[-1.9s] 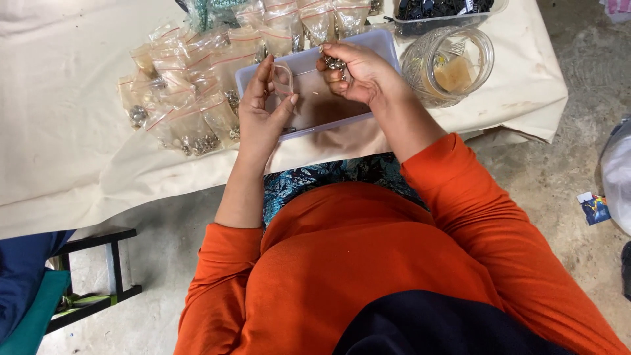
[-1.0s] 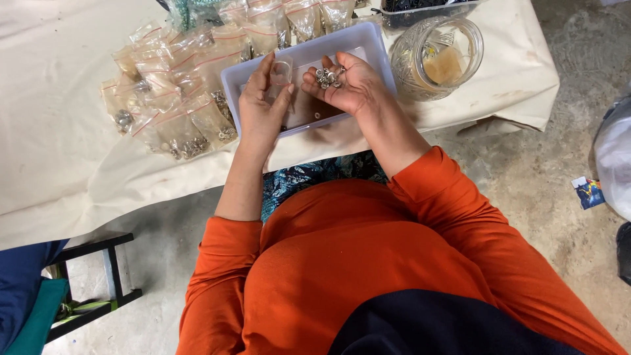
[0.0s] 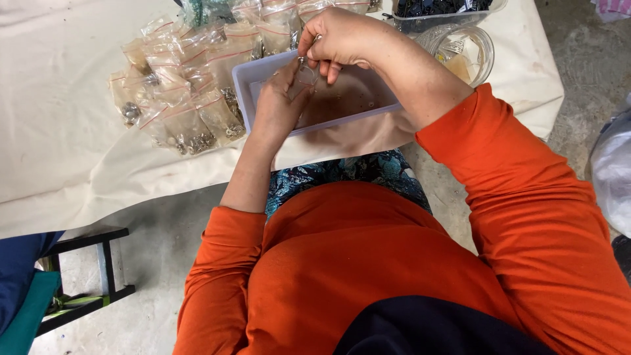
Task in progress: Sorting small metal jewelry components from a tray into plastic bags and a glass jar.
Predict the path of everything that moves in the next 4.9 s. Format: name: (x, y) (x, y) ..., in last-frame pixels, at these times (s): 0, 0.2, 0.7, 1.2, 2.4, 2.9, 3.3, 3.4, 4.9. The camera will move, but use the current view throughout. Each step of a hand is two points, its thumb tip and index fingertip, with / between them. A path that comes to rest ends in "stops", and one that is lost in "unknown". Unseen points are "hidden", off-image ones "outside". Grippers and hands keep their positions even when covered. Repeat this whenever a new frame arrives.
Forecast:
handful of small metal jewelry parts: (308, 55) (311, 52) (319, 44) (312, 50) (310, 39) (309, 48) (312, 36) (313, 41) hidden
right hand: (313, 57)/(302, 57) (311, 57)/(306, 55) (321, 42)/(309, 30) (318, 59)/(295, 55) (316, 47)/(297, 35) (311, 61)/(292, 56) (306, 46)/(297, 38) (318, 50)/(298, 41) (316, 52)/(293, 51)

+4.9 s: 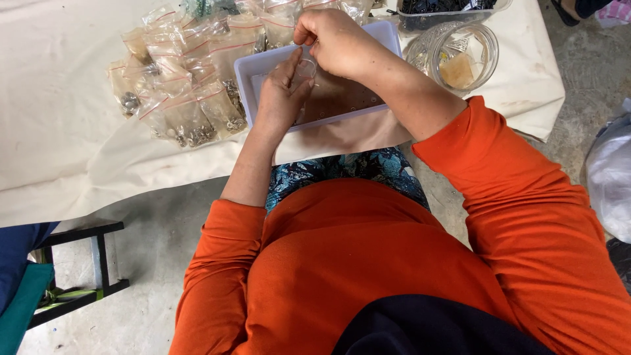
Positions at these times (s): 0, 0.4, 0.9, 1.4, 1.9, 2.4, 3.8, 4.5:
small clear zip bag with red seal: (304, 73) (303, 73) (279, 66) (263, 78) (275, 88) (286, 97) (301, 130) (289, 133)
handful of small metal jewelry parts: hidden hidden hidden hidden hidden hidden (304, 146) (291, 142)
left hand: (311, 83)/(299, 46) (312, 82)/(303, 49) (286, 73)/(266, 35) (274, 88)/(250, 52) (283, 100)/(260, 63) (294, 105)/(276, 68) (289, 128)/(299, 103) (295, 150)/(298, 140)
right hand: (321, 45)/(298, 44) (292, 36)/(283, 35) (351, 67)/(347, 69) (317, 107)/(307, 117) (336, 115)/(330, 122) (296, 82)/(288, 78) (304, 115)/(292, 91) (298, 120)/(307, 120)

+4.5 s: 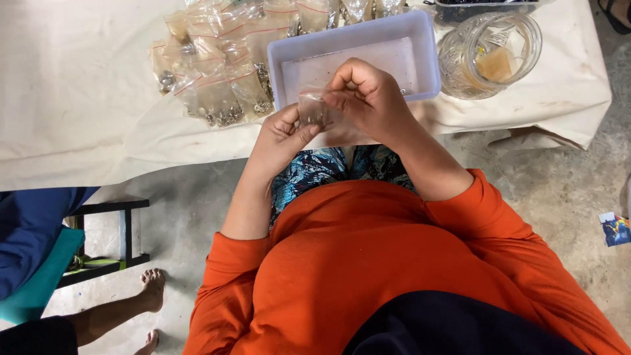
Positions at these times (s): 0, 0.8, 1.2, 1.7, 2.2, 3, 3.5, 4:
small clear zip bag with red seal: (314, 109) (151, 102) (155, 80) (163, 84) stops
handful of small metal jewelry parts: (315, 118) (167, 111) (169, 107) (172, 101) stops
empty yellowish zip bag: (495, 64) (495, 64) (495, 64) (495, 64) hidden hidden (501, 46) hidden
left hand: (319, 128)/(323, 119) (149, 107)/(155, 103) (162, 94)/(136, 80) (179, 109)/(130, 103) (294, 143)/(262, 104) (294, 140)/(265, 105) (292, 141)/(265, 106) (291, 137)/(269, 99)
right hand: (325, 95)/(334, 97) (321, 119)/(312, 98) (339, 165)/(329, 155) (520, 61)/(517, 53) (493, 67)/(490, 76) (491, 62)/(492, 67) (515, 42)/(538, 55) unknown

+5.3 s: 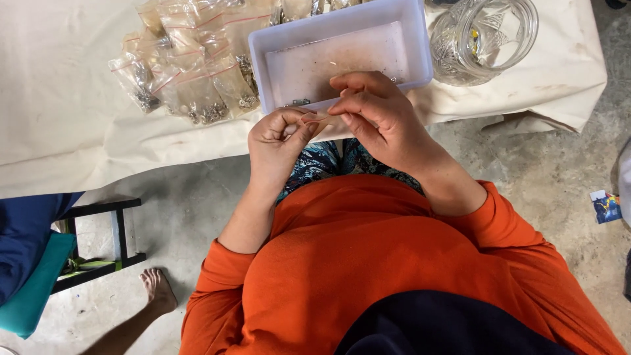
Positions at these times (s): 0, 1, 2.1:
left hand: (320, 122)/(314, 122) (336, 134)/(343, 135) (338, 203)/(356, 175)
right hand: (341, 112)/(332, 111) (340, 135)/(340, 135) (338, 201)/(339, 206)

